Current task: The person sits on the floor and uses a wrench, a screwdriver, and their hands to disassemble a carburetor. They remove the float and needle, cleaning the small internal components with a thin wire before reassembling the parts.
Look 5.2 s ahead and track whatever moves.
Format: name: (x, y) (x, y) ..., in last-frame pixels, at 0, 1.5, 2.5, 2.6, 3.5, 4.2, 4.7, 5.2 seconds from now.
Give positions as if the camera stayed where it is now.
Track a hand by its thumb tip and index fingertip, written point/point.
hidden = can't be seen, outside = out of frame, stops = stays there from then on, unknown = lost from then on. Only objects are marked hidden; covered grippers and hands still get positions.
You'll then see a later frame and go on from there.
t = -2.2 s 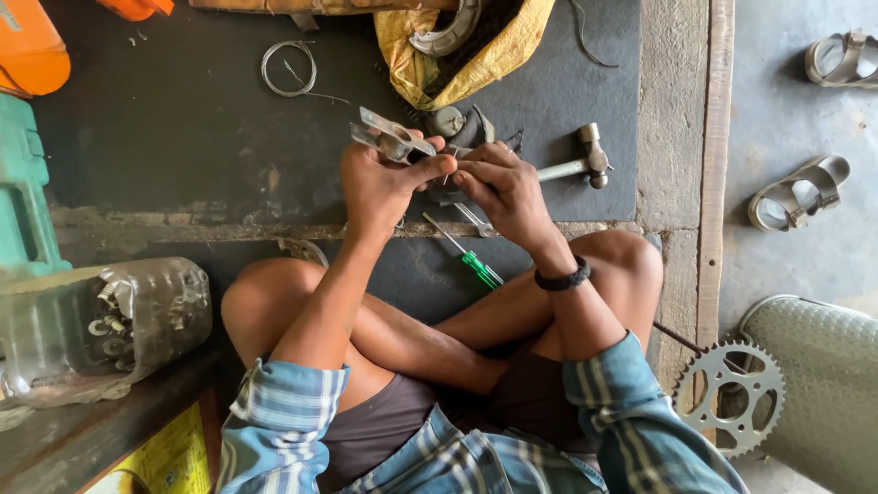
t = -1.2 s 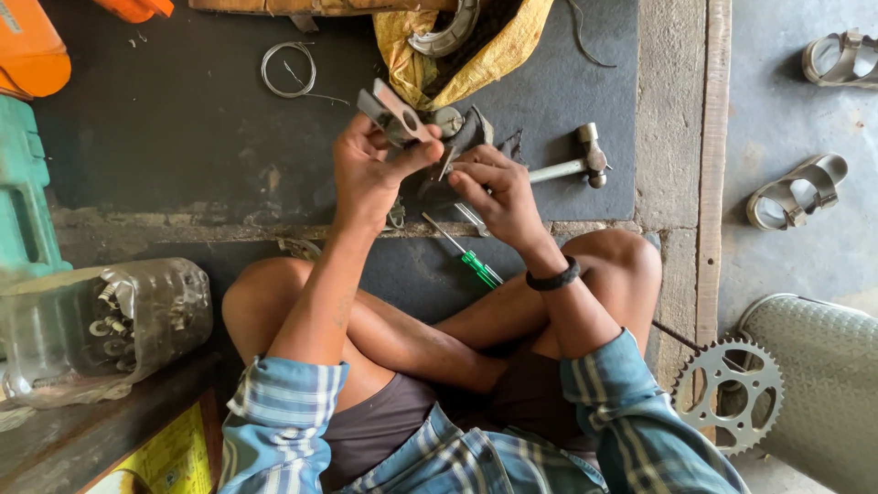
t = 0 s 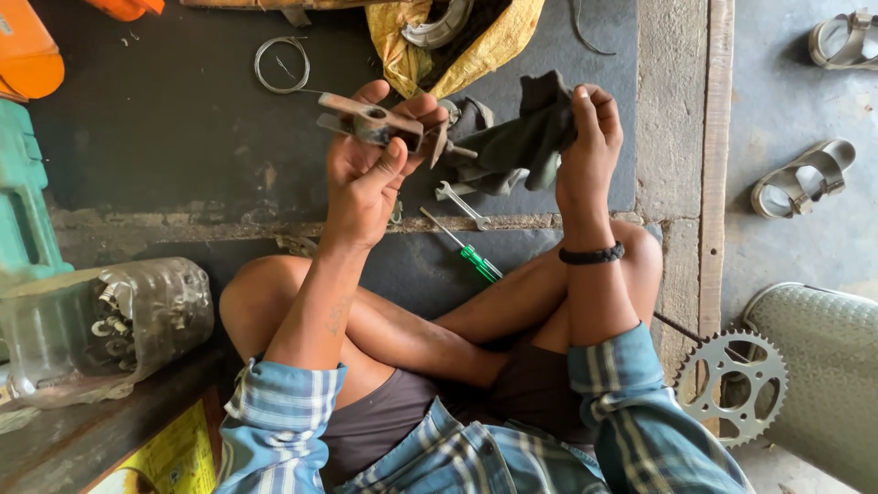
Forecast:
metal chain adjuster bracket with threaded bolt: (388, 126) (424, 151) (435, 146) (436, 146) (443, 161) (440, 168) (446, 167) (437, 159)
small silver wrench: (462, 204) (496, 180) (460, 141) (461, 140) (472, 150) (508, 145) (493, 146) (489, 157)
dark grey-green rag: (519, 134) (516, 115) stops
left hand: (400, 143)/(387, 88) (430, 187)/(419, 123) (436, 161)/(418, 154) (432, 164)/(417, 152) (463, 180)/(442, 179) (465, 188)/(445, 183) (467, 171)/(448, 174) (458, 166)/(435, 169)
right hand: (584, 93)/(576, 91) (497, 135)/(478, 147) (464, 161)/(465, 119) (463, 160)/(464, 122) (468, 158)/(461, 124) (489, 140)/(493, 136) (464, 147)/(467, 155) (469, 147)/(464, 126)

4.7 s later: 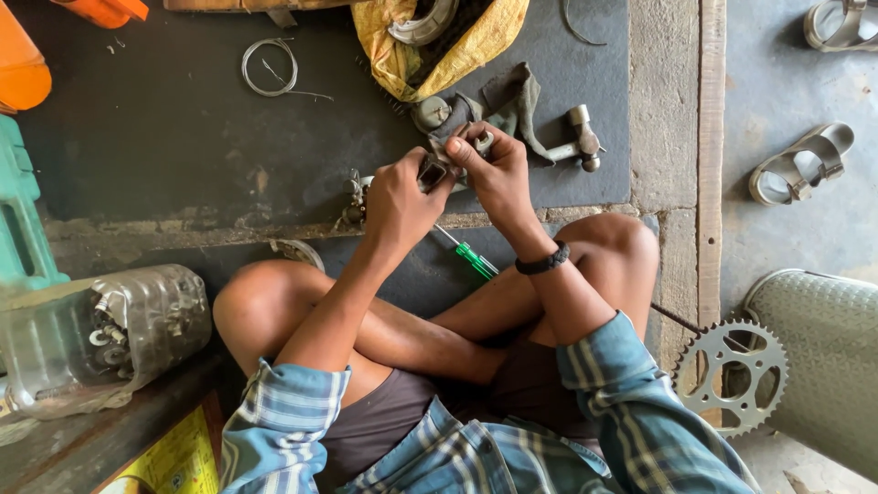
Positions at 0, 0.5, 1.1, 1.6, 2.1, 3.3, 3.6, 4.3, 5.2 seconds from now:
metal chain adjuster bracket with threaded bolt: (436, 165) (426, 156) (428, 155) (433, 156) (431, 154) (417, 195) (397, 161) (457, 232) (399, 151)
small silver wrench: (481, 143) (479, 154) (459, 147) (458, 146) (461, 141) (452, 173) (434, 148) (478, 188) (438, 135)
left hand: (457, 169)/(438, 172) (447, 164)/(425, 167) (432, 165)/(413, 157) (415, 162)/(414, 157) (422, 165)/(412, 157) (425, 212)/(403, 207) (415, 172)/(381, 174) (476, 256)/(448, 239) (421, 158)/(386, 159)
right hand: (453, 144)/(457, 152) (459, 143)/(454, 123) (453, 155)/(454, 133) (453, 151)/(446, 132) (459, 146)/(449, 131) (465, 177)/(452, 160) (451, 165)/(454, 150) (456, 145)/(445, 125) (471, 159)/(449, 123)

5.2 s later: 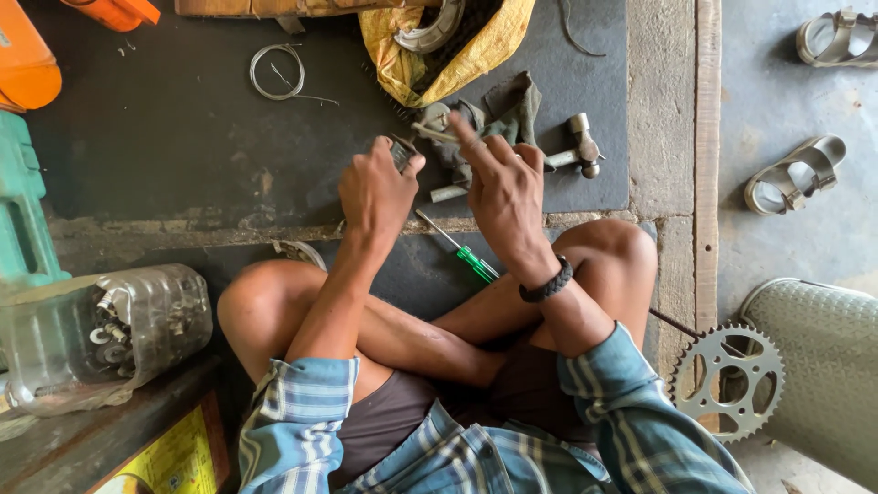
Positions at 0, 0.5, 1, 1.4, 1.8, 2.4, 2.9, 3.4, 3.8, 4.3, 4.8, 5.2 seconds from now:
metal chain adjuster bracket with threaded bolt: (402, 152) (416, 164) (452, 213) (438, 195) (396, 144) (410, 147) (420, 156) (435, 166) (448, 199) (420, 158) (432, 161) (430, 163)
small silver wrench: (442, 136) (460, 146) (481, 185) (462, 165) (462, 134) (448, 144) (452, 147) (457, 149) (466, 184) (451, 145) stops
left hand: (424, 159)/(389, 161) (448, 177)/(420, 191) (475, 243)/(450, 242) (459, 222)/(445, 222) (414, 144)/(391, 154) (414, 157)/(394, 153) (423, 164)/(405, 159) (455, 172)/(434, 177) (467, 230)/(447, 236) (439, 152)/(417, 164) (441, 162)/(420, 167) (451, 162)/(428, 172)
right hand: (473, 160)/(453, 124) (476, 146)/(465, 131) (474, 163)/(453, 143) (466, 166)/(456, 149) (451, 154)/(454, 135) (452, 166)/(447, 116) (450, 165)/(445, 128) (458, 152)/(456, 147) (473, 182)/(457, 169) (456, 156)/(446, 131) (458, 149)/(450, 131) (454, 155)/(453, 148)

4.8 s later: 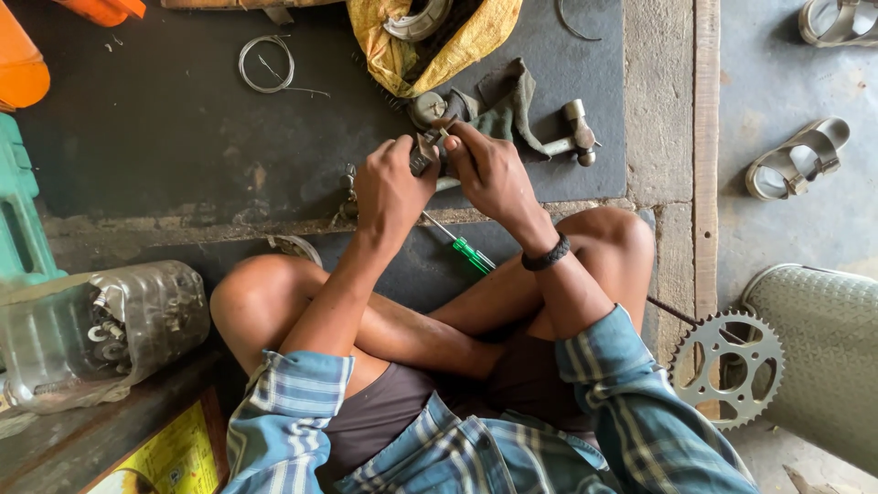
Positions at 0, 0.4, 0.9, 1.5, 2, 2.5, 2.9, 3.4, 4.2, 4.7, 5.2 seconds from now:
metal chain adjuster bracket with threaded bolt: (424, 152) (421, 155) (425, 163) (428, 167) (426, 187) (422, 152) (424, 150) (428, 153) (429, 164) (431, 164) (433, 150)
small silver wrench: (446, 136) (441, 138) (436, 148) (437, 151) (443, 168) (439, 133) (440, 133) (444, 138) (442, 145) (447, 150) (451, 134)
left hand: (433, 154)/(412, 158) (443, 153)/(421, 164) (444, 169)/(428, 175) (443, 176)/(436, 184) (449, 207)/(434, 216) (448, 157)/(437, 169) (441, 146)/(424, 160) (441, 147)/(423, 160) (448, 162)/(435, 176) (447, 175)/(434, 177) (452, 167)/(442, 158)
right hand: (449, 139)/(440, 121) (445, 145)/(444, 139) (441, 153)/(443, 151) (441, 157)/(441, 148) (446, 169)/(435, 150) (453, 137)/(442, 116) (447, 144)/(443, 124) (448, 143)/(448, 136) (443, 153)/(454, 157) (449, 158)/(445, 145) (453, 138)/(448, 121)

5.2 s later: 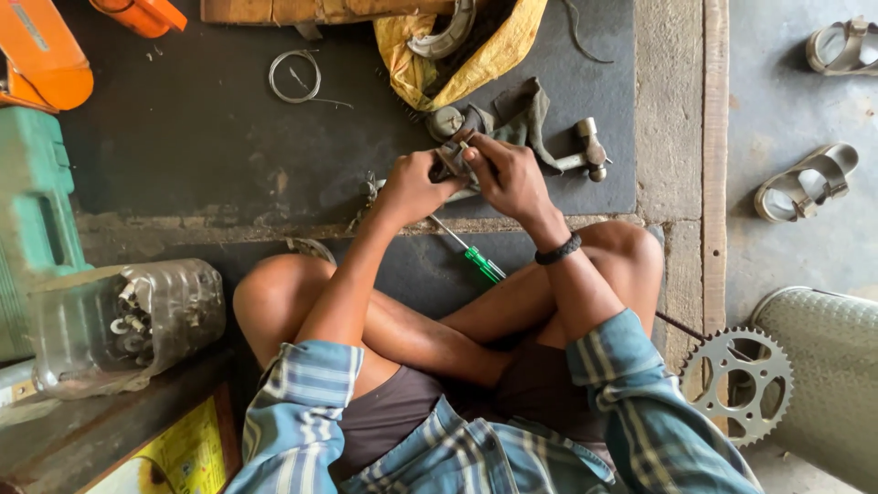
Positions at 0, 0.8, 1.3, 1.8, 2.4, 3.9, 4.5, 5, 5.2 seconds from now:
metal chain adjuster bracket with threaded bolt: (447, 162) (444, 169) (444, 167) (445, 163) (446, 164) (438, 141) (432, 134) (435, 135) (427, 139)
small silver wrench: (465, 147) (461, 149) (463, 146) (464, 145) hidden (480, 130) (490, 130) (486, 134) (491, 138)
left hand: (465, 179)/(455, 170) (467, 185)/(456, 197) (465, 184)/(449, 183) (456, 172)/(447, 181) (449, 173)/(443, 174) (414, 124)/(441, 108) (419, 121)/(433, 110) stops
right hand: (467, 151)/(463, 135) (465, 150)/(462, 137) (463, 150)/(464, 144) (462, 148)/(462, 141) (460, 146)/(464, 155) (482, 130)/(473, 125) (482, 124)/(487, 117) (473, 132)/(480, 121) (471, 134)/(480, 123)

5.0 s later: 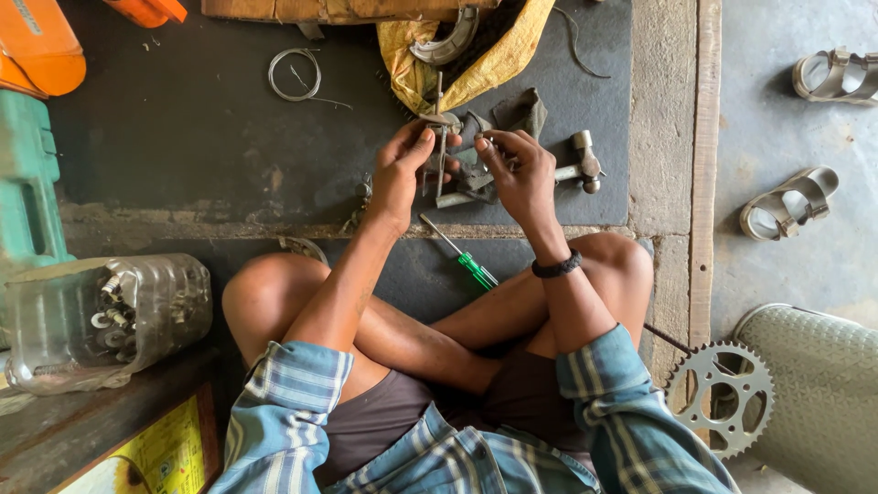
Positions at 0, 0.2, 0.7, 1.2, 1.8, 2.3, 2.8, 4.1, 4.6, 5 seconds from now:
metal chain adjuster bracket with threaded bolt: (440, 144) (432, 147) (430, 152) (434, 146) (410, 139) (413, 137) (414, 139) (415, 130) (427, 124) (431, 118)
small silver wrench: (491, 145) (496, 150) (538, 110) (516, 113) (450, 126) (491, 140) (462, 121) (497, 155) (481, 147) (481, 147)
left hand: (428, 130)/(445, 124) (422, 128)/(442, 123) (420, 127)/(448, 136) (417, 132)/(442, 140) (416, 129)/(420, 129) (423, 130)/(422, 124) (428, 137)/(418, 125) (432, 135)/(417, 120) (447, 123)/(436, 101) (451, 120)/(441, 100)
right hand: (479, 143)/(485, 132) (477, 144)/(485, 134) (553, 122)/(537, 117) (534, 143)/(541, 147) (478, 153)/(474, 139) (498, 147)/(494, 132) (498, 145)/(493, 134) (495, 145)/(498, 137) outside outside

